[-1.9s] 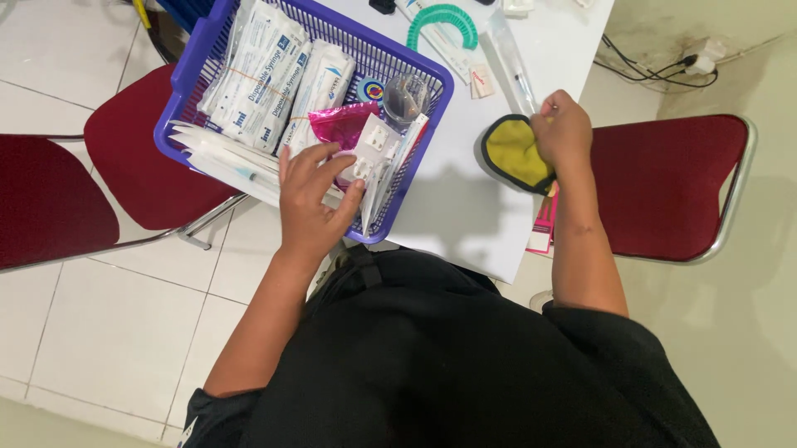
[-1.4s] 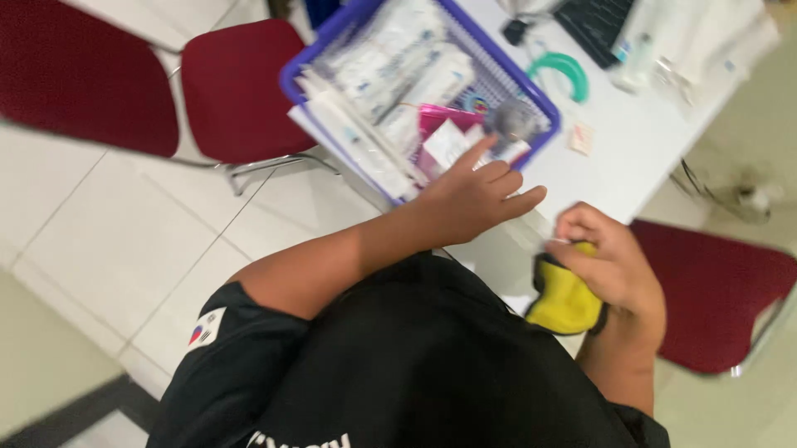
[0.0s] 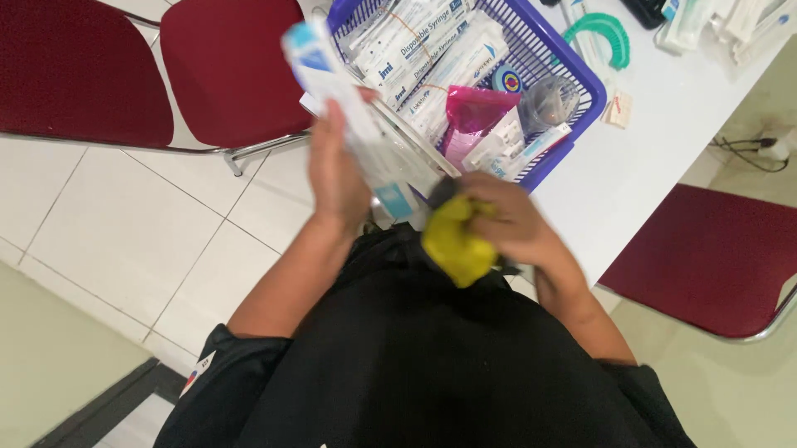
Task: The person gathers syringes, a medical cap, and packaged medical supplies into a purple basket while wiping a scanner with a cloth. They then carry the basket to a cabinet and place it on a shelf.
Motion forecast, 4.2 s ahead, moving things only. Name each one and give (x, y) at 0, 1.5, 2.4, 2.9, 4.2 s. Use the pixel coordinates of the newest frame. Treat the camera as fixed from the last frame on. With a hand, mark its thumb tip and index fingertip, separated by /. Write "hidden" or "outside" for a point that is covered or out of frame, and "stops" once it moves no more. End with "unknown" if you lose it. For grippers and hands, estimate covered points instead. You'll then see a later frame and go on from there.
yellow and black cloth: (458, 236) (495, 213) (669, 126) (672, 40) (534, 205)
syringe in white and blue wrapper: (351, 122) (404, 129) (387, 125) (386, 100) (386, 100)
syringe in long clear wrapper: hidden hidden hidden outside (535, 16)
left hand: (327, 106)/(363, 98) (374, 116)/(364, 106) (430, 133)/(420, 93) (436, 147)/(426, 128) (556, 111)/(524, 50)
right hand: (469, 224)/(454, 197) (469, 166)/(479, 176) (683, 93)/(712, 62) outside (540, 160)/(554, 153)

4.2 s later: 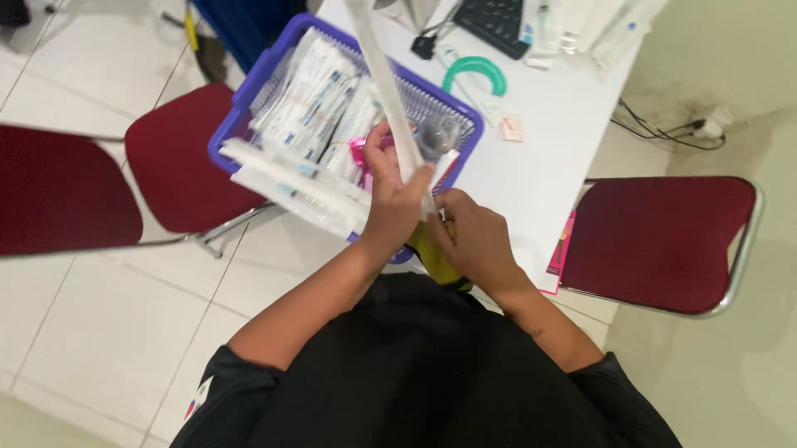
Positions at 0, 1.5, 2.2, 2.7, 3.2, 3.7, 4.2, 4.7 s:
yellow and black cloth: (436, 254) (430, 217) (379, 243) (427, 227) (433, 221) (496, 204) (514, 188) (515, 203)
syringe in long clear wrapper: (390, 100) (236, 163) (294, 137) (209, 161) (248, 190) (258, 184) (296, 162) (296, 162)
small adhesive bandage packet: (511, 127) (511, 127) (511, 127) (511, 127) (511, 127) (511, 127) (511, 127) (516, 162)
left hand: (432, 169)/(394, 125) (305, 179)/(255, 132) (294, 194)/(266, 151) (269, 199)/(256, 185) (269, 195)/(264, 163) (286, 206)/(284, 168) (344, 221)/(331, 190) (398, 227)/(393, 200)
right hand: (431, 213)/(442, 204) (456, 199)/(433, 189) (368, 199)/(377, 203) (337, 198)/(343, 203) (347, 221)/(353, 224) (496, 161)/(506, 141) (510, 147)/(524, 122) (505, 162)/(514, 164)

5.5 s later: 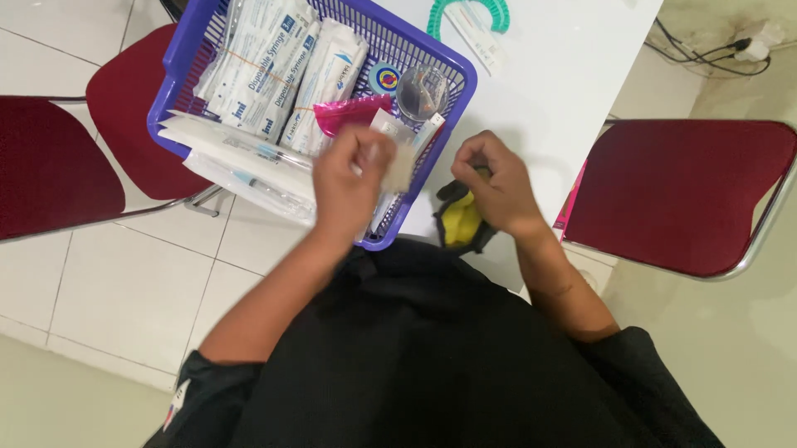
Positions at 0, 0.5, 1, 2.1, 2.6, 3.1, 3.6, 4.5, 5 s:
yellow and black cloth: (462, 219) (509, 81) (524, 60) (421, 152) (475, 144) (518, 93) (536, 77) (463, 102) (322, 169)
small adhesive bandage packet: (396, 164) (362, 59) (355, 35) hidden hidden hidden hidden hidden hidden
green pleated medical cap: (471, 5) (471, 5) outside (388, 67) (339, 44) (353, 35) (369, 49) (359, 60) (359, 60)
slim syringe in white wrapper: (474, 35) (474, 35) (474, 35) (474, 35) (474, 35) (474, 35) outside (328, 84) (289, 90)
left hand: (389, 145)/(387, 145) (364, 36)/(358, 32) (377, 39)/outside (375, 77)/(386, 61) (322, 22)/(325, 7) (331, 35)/(330, 15) (369, 62)/(367, 39) (329, 70)/(346, 41) (276, 93)/(318, 82)
right hand: (457, 164)/(465, 158) (511, 32)/outside (521, 5)/outside (441, 162)/(423, 133) (474, 145)/(460, 112) (521, 54)/(535, 61) (472, 51)/(481, 37) (493, 28)/(492, 25) (349, 175)/(310, 145)

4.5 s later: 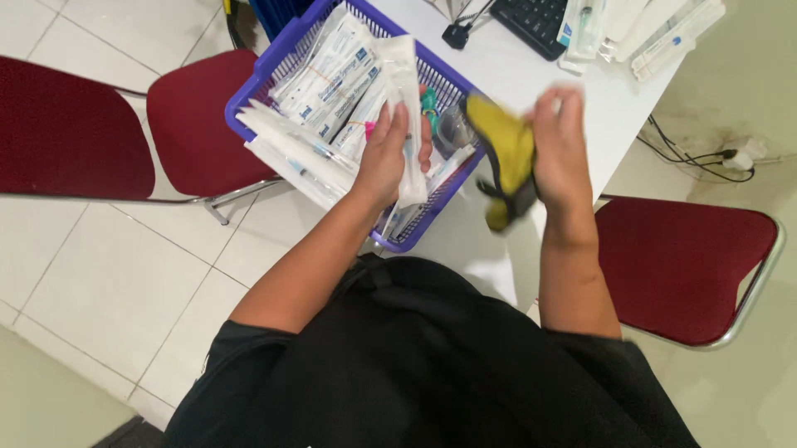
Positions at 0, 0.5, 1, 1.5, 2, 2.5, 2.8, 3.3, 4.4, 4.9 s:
yellow and black cloth: (504, 156) (381, 185) (397, 156) (417, 190) (459, 156) (413, 187) (411, 214) (439, 216) (464, 185) (464, 186)
slim syringe in white wrapper: (405, 118) (359, 120) (358, 128) (355, 130) (363, 146) (364, 157) (354, 148) (315, 135) (323, 144) (335, 154)
left hand: (405, 109)/(421, 91) (347, 121)/(384, 120) (343, 108)/(369, 102) (338, 106)/(360, 100) (366, 133)/(351, 97) (332, 118)/(377, 118) (329, 115)/(364, 109) (292, 114)/(294, 112) (330, 155)/(293, 120) (348, 172)/(320, 122)
right hand: (540, 104)/(537, 102) (403, 195)/(379, 163) (420, 189)/(393, 159) (425, 209)/(409, 174) (462, 163)/(455, 119) (429, 209)/(410, 175) (429, 240)/(409, 206) (416, 183)/(428, 177) (405, 168)/(410, 178) (385, 180)/(397, 186)

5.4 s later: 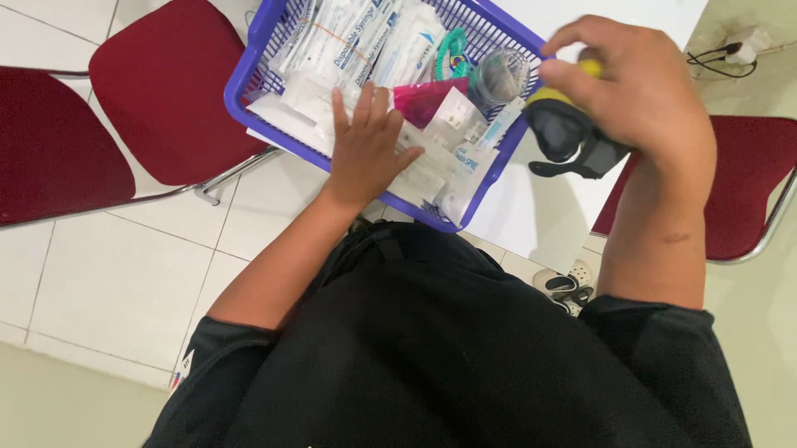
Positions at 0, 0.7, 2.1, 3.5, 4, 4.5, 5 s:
yellow and black cloth: (570, 124) (656, 145) (636, 38) (450, 105) (514, 70) (527, 140) (580, 133)
slim syringe in white wrapper: (361, 124) (376, 107) (376, 107) hidden hidden hidden hidden
long clear catheter package with blue connector: hidden hidden outside (420, 17) (465, 77) (342, 51) (348, 80)
left hand: (418, 147)/(395, 115) (442, 191)/(442, 118) (530, 123)/(533, 91) (422, 72)/(436, 32) (461, 92)/(474, 81) (328, 57)/(322, 74) (379, 86)/(352, 17)
right hand: (540, 77)/(551, 55) (671, 93)/(685, 75) outside (481, 140)/(459, 120) (505, 91)/(495, 68) (552, 96)/(537, 113) (603, 96)/(596, 107)

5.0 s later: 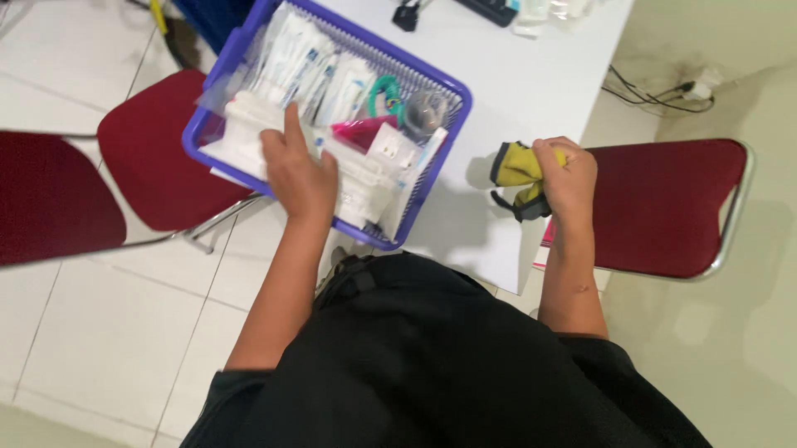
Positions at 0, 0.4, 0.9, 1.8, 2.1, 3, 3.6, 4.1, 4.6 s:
yellow and black cloth: (523, 178) (556, 85) (511, 34) (506, 169) (500, 181) (518, 181) (537, 164) (409, 189) (443, 118)
long clear catheter package with blue connector: (299, 149) (311, 137) (303, 132) stops
syringe packs with teal ends: outside outside outside (499, 85) (488, 98) (521, 104) (428, 138) (388, 132) (402, 155)
syringe in clear wrapper: hidden hidden hidden (506, 86) (498, 102) (483, 99) stops
left hand: (324, 152)/(287, 99) (354, 141)/(321, 101) (352, 145)/(331, 125) (362, 143)/(345, 119) (373, 151)/(356, 127) (460, 162)/(442, 117) (410, 145)/(451, 135) (389, 156)/(421, 143) (406, 147)/(430, 122)
right hand: (536, 143)/(534, 153) (573, 51)/(597, 17) outside (509, 139)/(522, 106) (490, 156)/(503, 146) (522, 146)/(521, 145) (591, 98)/(575, 113) (444, 209)/(421, 191) (449, 147)/(438, 122)

